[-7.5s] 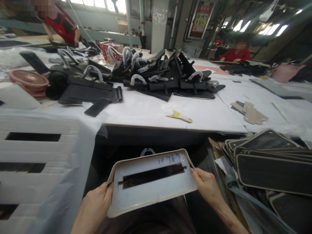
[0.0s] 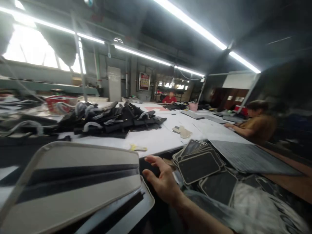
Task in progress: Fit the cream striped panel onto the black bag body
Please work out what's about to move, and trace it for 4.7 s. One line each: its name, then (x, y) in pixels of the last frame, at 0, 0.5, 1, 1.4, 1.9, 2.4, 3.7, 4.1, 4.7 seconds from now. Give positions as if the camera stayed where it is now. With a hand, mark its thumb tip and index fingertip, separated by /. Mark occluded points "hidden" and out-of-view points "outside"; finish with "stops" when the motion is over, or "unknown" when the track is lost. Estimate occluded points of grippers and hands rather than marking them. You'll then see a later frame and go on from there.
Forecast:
black bag body: (134, 213) (134, 213) (134, 213) (134, 213) (131, 222) (142, 214) (144, 217) (145, 224) (146, 233)
cream striped panel: hidden (94, 179) (106, 173) (112, 172) (122, 187) (114, 212) (115, 216) (117, 212) (119, 211)
white slotted insert board: (128, 211) (128, 211) (128, 211) (128, 211) (122, 224) hidden hidden hidden hidden
right hand: (143, 171)/(146, 160) (128, 172)/(135, 160) (128, 168)/(138, 160) (124, 166)/(133, 160) (124, 178)/(134, 172) (110, 202)/(118, 191) outside outside outside

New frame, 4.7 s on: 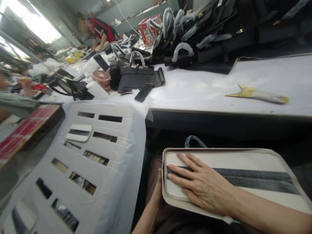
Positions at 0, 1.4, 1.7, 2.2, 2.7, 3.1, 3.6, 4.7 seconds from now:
black bag body: (232, 186) (229, 185) (225, 186) (228, 182) (233, 185) stops
cream striped panel: (232, 180) (229, 181) (225, 181) (228, 178) (234, 180) stops
left hand: (164, 168)/(180, 169) (159, 174)/(165, 180) (161, 176)/(165, 180) (165, 174)/(168, 183) (163, 175)/(167, 181) (167, 176)/(170, 185) (166, 170)/(163, 177) (172, 173)/(162, 171)
right hand: (185, 189)/(168, 176) (188, 188)/(170, 177) (188, 190)/(171, 183) (185, 188)/(168, 178) (186, 190)/(169, 177) (186, 191)/(170, 177) stops

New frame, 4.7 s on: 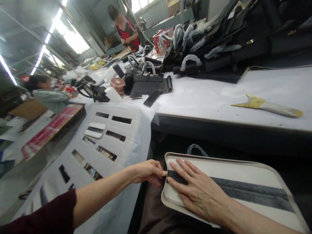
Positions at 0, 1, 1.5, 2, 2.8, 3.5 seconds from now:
black bag body: (229, 195) (220, 189) (221, 191) (221, 191) (223, 194) (227, 194)
cream striped panel: (230, 190) (222, 188) (223, 188) (223, 188) (225, 190) (229, 192)
left hand: (168, 175)/(161, 172) (162, 180)/(163, 179) (162, 172)/(161, 177) (163, 174)/(161, 178) (166, 175)/(161, 177) (171, 177)/(162, 174)
right hand: (184, 190)/(168, 179) (184, 190)/(167, 179) (184, 191)/(168, 181) (185, 193)/(168, 182) (184, 193)/(168, 182) (180, 200)/(169, 181)

